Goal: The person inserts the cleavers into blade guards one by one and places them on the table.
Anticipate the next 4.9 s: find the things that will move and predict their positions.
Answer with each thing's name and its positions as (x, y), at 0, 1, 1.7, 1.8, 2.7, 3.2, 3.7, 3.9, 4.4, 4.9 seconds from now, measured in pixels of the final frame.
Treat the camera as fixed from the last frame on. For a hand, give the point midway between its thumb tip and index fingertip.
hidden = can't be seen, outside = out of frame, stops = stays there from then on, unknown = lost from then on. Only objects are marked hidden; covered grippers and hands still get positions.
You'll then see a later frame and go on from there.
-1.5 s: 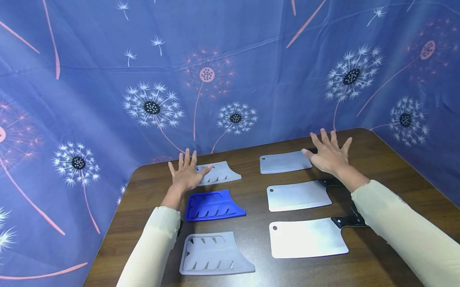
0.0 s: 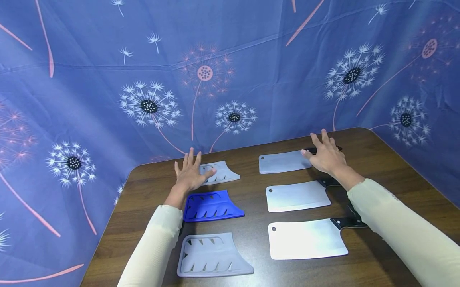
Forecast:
white plastic blade guard: (218, 173) (218, 173) (217, 172) (217, 172) (217, 173) (217, 173) (217, 167) (217, 163) (217, 156) (216, 151)
steel cleaver with black handle: (295, 161) (295, 161) (295, 161) (295, 161) (295, 159) (297, 161) (298, 151) (299, 147) (296, 141) (292, 137)
left hand: (211, 161) (214, 166) (217, 170) (218, 170) (220, 173) (220, 173) (221, 168) (220, 164) (220, 157) (218, 152)
right hand: (313, 141) (321, 147) (317, 147) (317, 147) (316, 152) (319, 152) (324, 144) (326, 139) (328, 132) (324, 128)

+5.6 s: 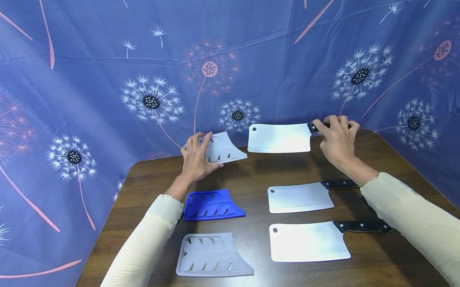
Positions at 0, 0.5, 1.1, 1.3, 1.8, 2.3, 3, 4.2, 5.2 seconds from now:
steel cleaver with black handle: (293, 137) (292, 138) (291, 138) (291, 139) (287, 138) (289, 142) (286, 142) (282, 152) (274, 152)
right hand: (327, 128) (326, 129) (324, 129) (324, 130) (321, 129) (321, 131) (319, 132) (312, 142) (305, 145)

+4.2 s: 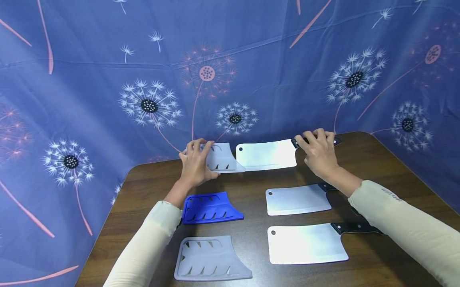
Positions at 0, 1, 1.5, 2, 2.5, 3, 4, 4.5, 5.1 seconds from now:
white plastic blade guard: (218, 158) (218, 158) (222, 164) (232, 159) (234, 161) (239, 163) (241, 172) stops
steel cleaver with black handle: (280, 154) (272, 154) (274, 160) (257, 157) (253, 158) (255, 160) (257, 168) stops
left hand: (220, 159) (222, 159) (225, 164) (234, 160) (238, 160) (242, 164) (245, 173) stops
right hand: (308, 144) (302, 147) (301, 151) (283, 147) (274, 149) (273, 153) (272, 161) stops

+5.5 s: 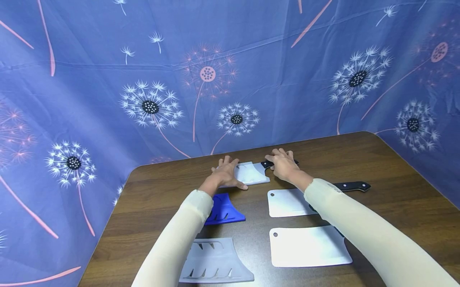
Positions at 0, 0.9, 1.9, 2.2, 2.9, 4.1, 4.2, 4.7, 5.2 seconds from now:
blue plastic blade guard: (217, 210) (217, 210) (217, 210) (217, 210) (216, 209) (216, 209) (216, 209) (217, 206) (218, 199)
steel cleaver with black handle: (299, 203) (299, 203) (299, 203) (299, 203) (317, 203) (315, 203) (316, 203) (317, 198) (315, 193)
left hand: (247, 174) (237, 177) (226, 195) (225, 200) (225, 210) (224, 211) (224, 211) (225, 208) (226, 199)
right hand: (273, 162) (298, 162) (325, 172) (335, 177) (339, 188) (342, 189) (344, 188) (347, 185) (346, 180)

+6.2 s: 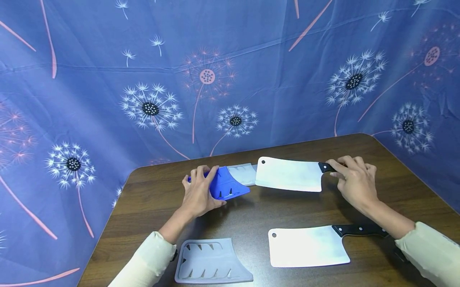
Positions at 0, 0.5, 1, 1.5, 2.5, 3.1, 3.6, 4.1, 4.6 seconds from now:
steel cleaver with black handle: (303, 175) (301, 174) (299, 175) (299, 177) (296, 184) (297, 184) (296, 185) (294, 181) (295, 181)
right hand: (342, 168) (339, 167) (337, 167) (335, 168) (332, 173) stops

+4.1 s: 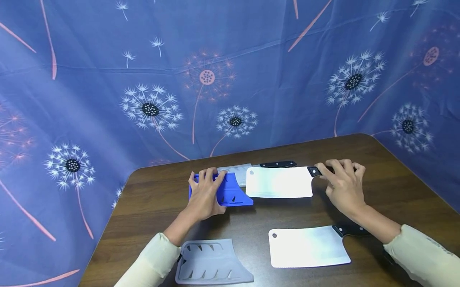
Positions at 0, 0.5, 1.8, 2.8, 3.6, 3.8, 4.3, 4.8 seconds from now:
blue plastic blade guard: (222, 190) (222, 190) (221, 192) (225, 195) (224, 198) (224, 196) (230, 202) (239, 199)
steel cleaver with black handle: (294, 181) (295, 181) (294, 187) (275, 193) (273, 194) (273, 193) (269, 195) (260, 191)
left hand: (231, 191) (229, 190) (228, 191) (235, 196) (233, 198) (233, 197) (238, 202) (249, 199)
right hand: (330, 172) (331, 173) (330, 178) (307, 181) (301, 182) (301, 180) (296, 181) (283, 184)

